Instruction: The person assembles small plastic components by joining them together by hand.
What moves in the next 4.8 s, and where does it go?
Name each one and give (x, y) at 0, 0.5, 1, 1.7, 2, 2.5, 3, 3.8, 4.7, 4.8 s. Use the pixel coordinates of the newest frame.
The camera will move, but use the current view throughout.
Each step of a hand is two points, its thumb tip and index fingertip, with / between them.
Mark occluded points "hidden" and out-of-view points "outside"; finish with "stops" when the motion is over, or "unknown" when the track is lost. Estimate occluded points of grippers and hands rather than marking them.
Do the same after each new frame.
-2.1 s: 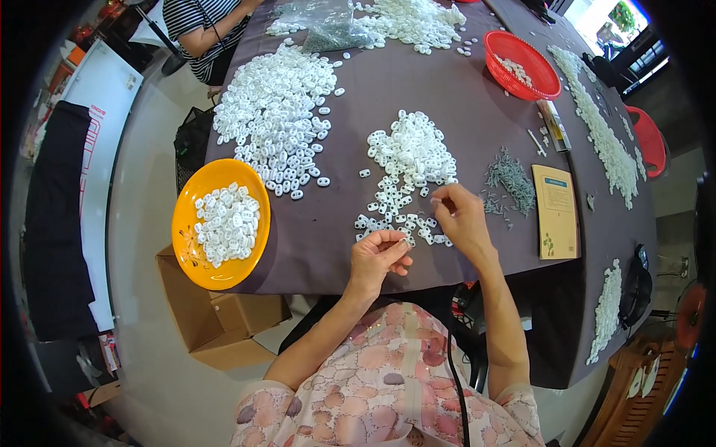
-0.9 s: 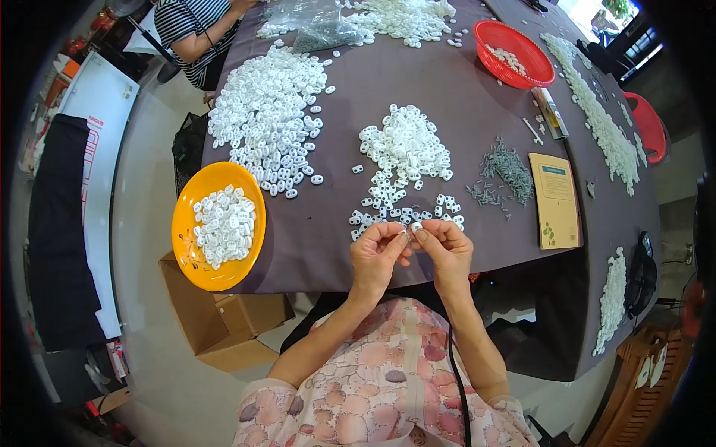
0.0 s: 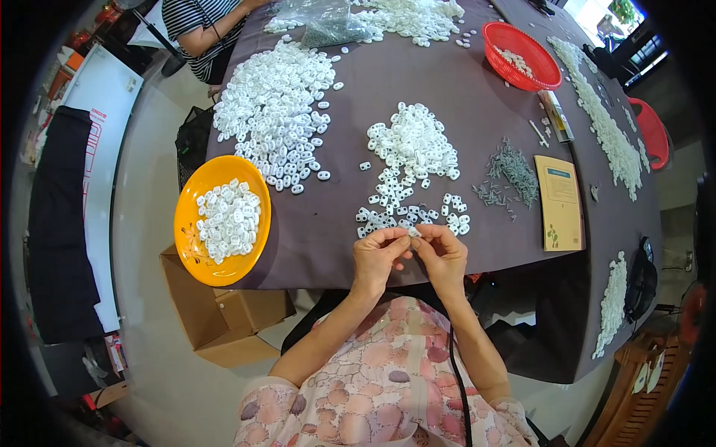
white plastic buckle base: (411, 232) (418, 247) (418, 249) (418, 250) (420, 248) (268, 213) (248, 214) hidden hidden hidden
white oval plastic cover: (414, 231) (419, 246) (419, 247) (420, 249) (422, 247) (269, 212) (249, 212) hidden hidden hidden
left hand: (405, 236)/(407, 233) (416, 250)/(418, 244) (414, 255)/(418, 249) (414, 248)/(414, 250) (416, 244)/(415, 249) (265, 215)/(269, 217) (251, 214)/(247, 209) (405, 225)/(403, 221) (418, 218)/(419, 215) (419, 220)/(419, 217)
right hand: (416, 241)/(418, 232) (429, 251)/(427, 246) (431, 259)/(427, 251) (424, 258)/(425, 245) (425, 255)/(428, 240) (484, 212)/(484, 208) (474, 188)/(478, 188) (461, 202)/(460, 199) (424, 218)/(423, 211) (424, 220)/(423, 211)

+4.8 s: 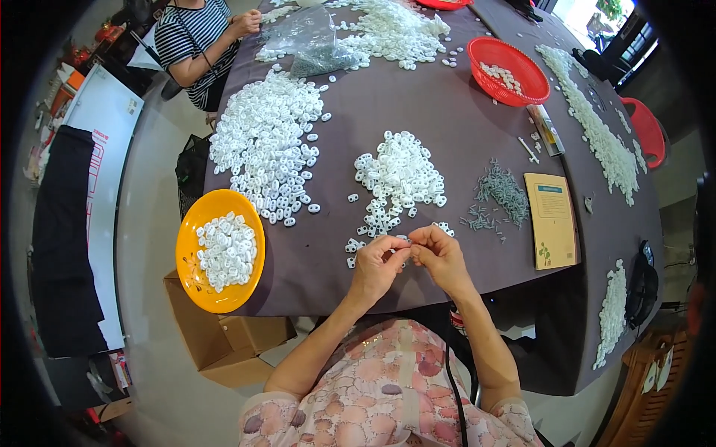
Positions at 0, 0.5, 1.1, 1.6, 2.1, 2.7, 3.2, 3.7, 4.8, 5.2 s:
small grey metal spring: (409, 241) hidden hidden hidden (420, 246) (414, 255) (411, 255) (411, 254) hidden hidden
white plastic buckle base: hidden hidden hidden hidden (415, 245) (408, 250) (406, 253) (409, 253) (402, 253) (402, 253)
left hand: (407, 249)/(407, 246) (406, 242)/(401, 242) (390, 222)/(390, 217) (393, 226)/(394, 222) (410, 244)/(414, 246) (401, 251)/(406, 249) (403, 251)/(406, 253) (409, 258)/(412, 256) (401, 253)/(404, 253) (398, 255)/(401, 254)
right hand: (412, 248)/(411, 240) (422, 240)/(424, 232) (459, 250)/(460, 249) (459, 250)/(460, 248) (426, 247)/(427, 243) (420, 257)/(423, 250) (416, 257)/(419, 251) (417, 257)/(418, 253) (427, 242)/(428, 230) (443, 205)/(446, 196)

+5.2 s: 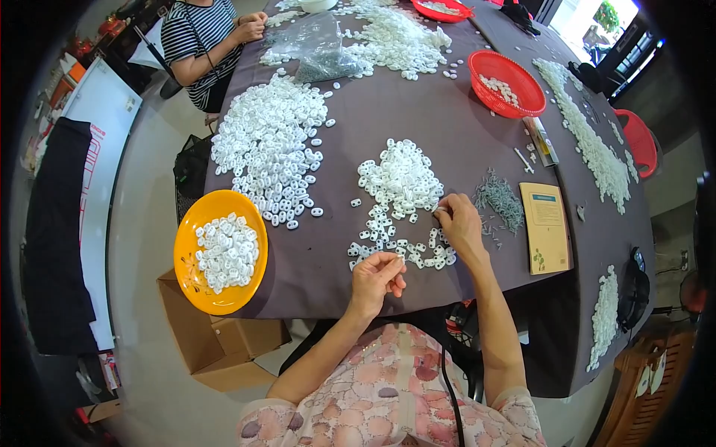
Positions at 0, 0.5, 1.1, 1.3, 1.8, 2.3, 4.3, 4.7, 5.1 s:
white oval plastic cover: (435, 209) (418, 246) (411, 257) (414, 259) (424, 257) (418, 260) hidden hidden hidden
left hand: (398, 259)/(401, 258) (404, 257)/(403, 256) (405, 260)/(405, 251) (406, 262)/(408, 254) (406, 263)/(409, 258) (409, 265)/(412, 262) (409, 278)/(412, 272) (404, 284)/(409, 278) (404, 283)/(408, 281)
right hand: (441, 212)/(444, 203) (424, 245)/(420, 237) (420, 261)/(416, 252) (420, 265)/(415, 254) (427, 260)/(419, 249) (426, 263)/(416, 250) (423, 284)/(419, 277) stops

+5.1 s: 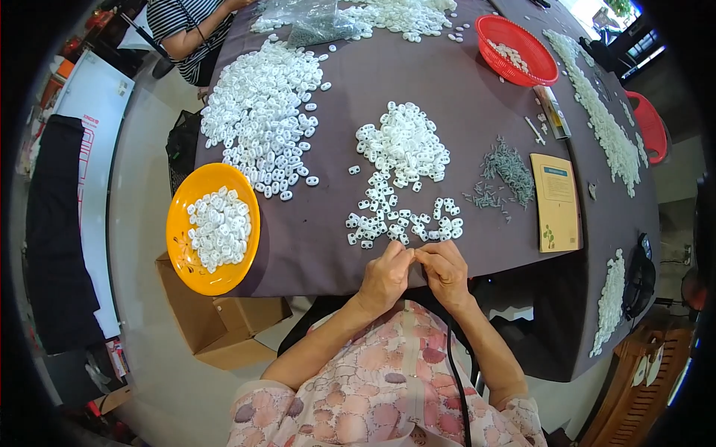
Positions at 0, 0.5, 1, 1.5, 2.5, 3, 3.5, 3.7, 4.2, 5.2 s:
white plastic buckle base: hidden (414, 250) (416, 249) (302, 223) hidden hidden hidden hidden hidden hidden
white oval plastic cover: hidden (415, 249) (417, 249) (304, 222) hidden hidden hidden hidden hidden hidden
small grey metal spring: hidden hidden hidden (467, 195) (467, 195) (461, 215) (446, 219) (439, 220) (419, 224) (418, 239)
white plastic buckle base: hidden hidden hidden hidden hidden hidden hidden hidden (409, 221) (413, 237)
left hand: (408, 257)/(411, 255) (409, 252)/(409, 250) (412, 252)/(408, 252) (293, 224)/(294, 227) (219, 228)/(215, 227) (358, 223)/(356, 221) (392, 200)/(387, 197) (395, 203)/(390, 199) (406, 219)/(407, 219) (408, 237)/(411, 237)
right hand: (427, 260)/(420, 253) (424, 258)/(421, 246) (418, 260)/(421, 244) (473, 204)/(475, 200) (479, 207)/(477, 194) (469, 218)/(470, 213) (470, 222)/(470, 219) (471, 223)/(470, 221) (432, 232)/(428, 228) (429, 246)/(425, 237)

